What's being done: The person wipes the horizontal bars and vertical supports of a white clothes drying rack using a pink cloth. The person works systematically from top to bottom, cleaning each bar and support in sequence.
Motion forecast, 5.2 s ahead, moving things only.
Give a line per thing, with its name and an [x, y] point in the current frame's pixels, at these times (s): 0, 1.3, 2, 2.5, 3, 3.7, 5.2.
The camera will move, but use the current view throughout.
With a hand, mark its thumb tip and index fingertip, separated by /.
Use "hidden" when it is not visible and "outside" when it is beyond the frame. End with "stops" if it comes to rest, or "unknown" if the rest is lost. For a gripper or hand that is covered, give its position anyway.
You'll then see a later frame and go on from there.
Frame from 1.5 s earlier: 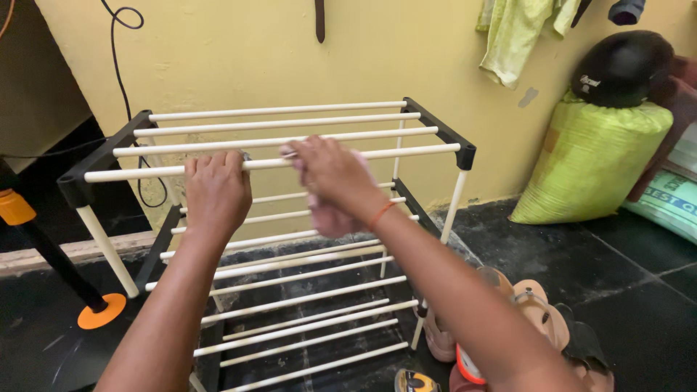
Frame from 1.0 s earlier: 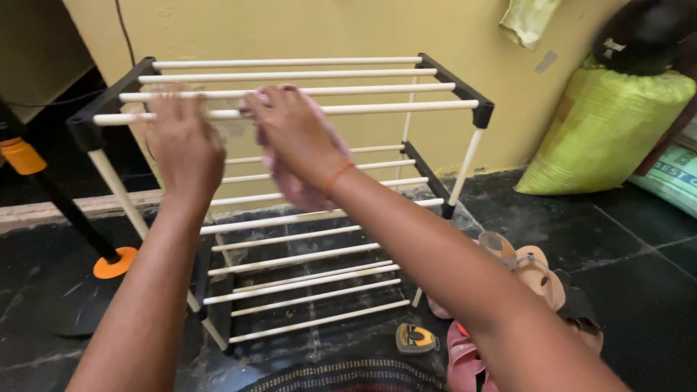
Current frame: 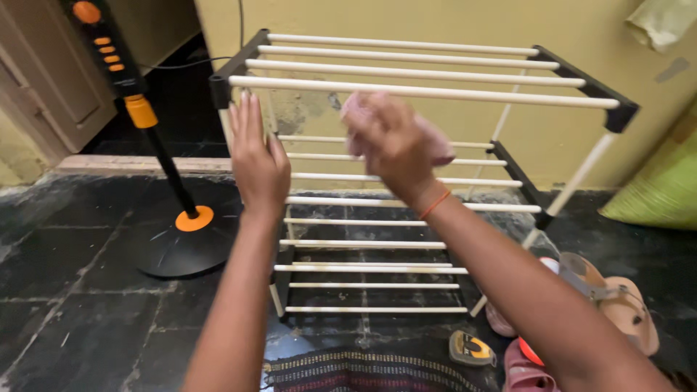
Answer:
pink cloth: [394, 133] [257, 238] [241, 259] [293, 278] [294, 333] [479, 284] [534, 321]
left hand: [268, 136]/[251, 91] [235, 201]/[251, 210] [217, 213]/[221, 220] [269, 256]/[258, 249] [293, 299]/[294, 298] [381, 275]/[382, 264] [457, 284]/[461, 253]
right hand: [362, 131]/[349, 112] [261, 240]/[261, 222] [276, 210]/[274, 186] [288, 217]/[278, 181] [295, 263]/[283, 240] [475, 275]/[480, 265] [520, 288]/[521, 289]

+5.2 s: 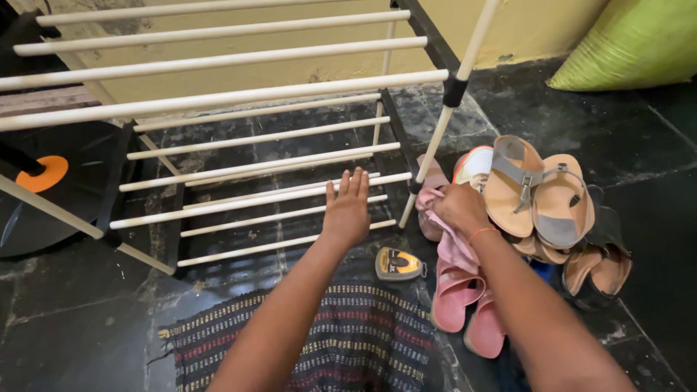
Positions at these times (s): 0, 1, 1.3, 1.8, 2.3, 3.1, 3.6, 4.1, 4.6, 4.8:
pink cloth: [449, 234] [297, 200] [293, 233] [272, 259] [340, 239] [391, 271] [387, 267] [440, 239] [577, 331] outside
striped woven mat: [316, 343] [316, 343] [316, 343] [316, 343] [307, 347] [295, 345] [297, 329] [273, 355] stops
left hand: [362, 209]/[363, 172] [255, 227]/[258, 191] [211, 256]/[212, 219] [228, 281]/[223, 253] [254, 289]/[239, 266] [284, 335]/[268, 277] [295, 322]/[284, 274] [345, 286]/[330, 258] [396, 349]/[374, 300] [381, 391]/[357, 339]
right hand: [433, 201]/[437, 201] [309, 224]/[291, 192] [309, 247]/[284, 238] [264, 269]/[244, 252] [326, 250]/[320, 235] [370, 285]/[351, 266] [370, 285]/[349, 271] [403, 241]/[400, 234] [500, 334]/[496, 321] [487, 364]/[488, 352]

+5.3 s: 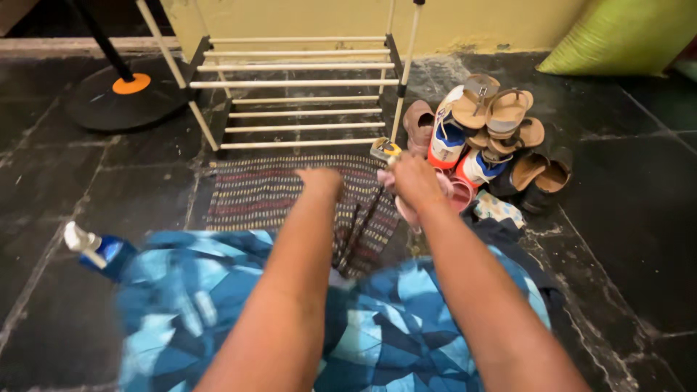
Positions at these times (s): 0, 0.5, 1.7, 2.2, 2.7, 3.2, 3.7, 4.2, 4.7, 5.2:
pink cloth: [412, 198] [428, 214] [380, 163] [396, 218] [394, 204] [400, 210] [423, 193] [454, 201] [494, 225] [496, 226]
striped woven mat: [294, 207] [296, 210] [306, 208] [311, 204] [295, 200] [306, 199] stops
left hand: [339, 197]/[332, 177] [369, 248]/[375, 218] [382, 218]/[376, 206] [353, 243]/[347, 212] [374, 255]/[370, 239] [383, 311]/[363, 311] [376, 319]/[363, 313] [434, 218]/[433, 190] [487, 203]/[498, 184] [491, 204]/[498, 189]
right hand: [394, 177]/[393, 175] [399, 212]/[396, 207] [373, 163]/[381, 141] [382, 233]/[374, 214] [395, 215]/[390, 205] [405, 219]/[398, 202] [425, 196]/[420, 181] [475, 164]/[480, 175] [520, 186]/[546, 184] [514, 185]/[531, 195]

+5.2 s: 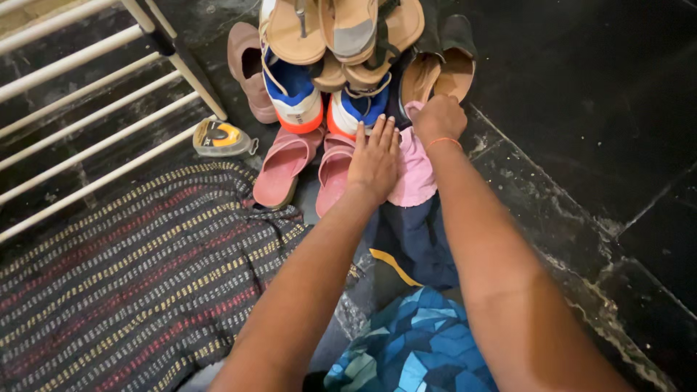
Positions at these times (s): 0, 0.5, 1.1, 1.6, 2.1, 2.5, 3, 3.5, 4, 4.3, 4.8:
pink cloth: [413, 169] [454, 145] [452, 147] [368, 159] [250, 294] [234, 283] [268, 235] [259, 234] [254, 235] [230, 248] [221, 261]
black leather shoe: [456, 65] [490, 65] [397, 91] [253, 131] [146, 248] [143, 248] [155, 234] [151, 280] [155, 279] [159, 267] [174, 256]
black leather shoe: [420, 74] [436, 78] [418, 120] stops
left hand: [394, 154]/[395, 127] [412, 164]/[402, 118] [394, 183]/[378, 134] [232, 234]/[219, 215] [199, 265]/[196, 256] [209, 254]/[204, 255] [149, 265]/[138, 249] [110, 276]/[101, 257] [190, 261]/[178, 268] [184, 243]/[190, 253] [195, 240]/[201, 236]
right hand: [411, 108]/[435, 109] [457, 82]/[480, 77] [461, 83]/[486, 84] [268, 96]/[318, 54] [209, 283]/[219, 273] [214, 262]/[214, 249] [275, 197]/[273, 190] [278, 189]/[262, 189] [266, 188]/[252, 189] [227, 213]/[222, 188] [182, 255]/[168, 244]

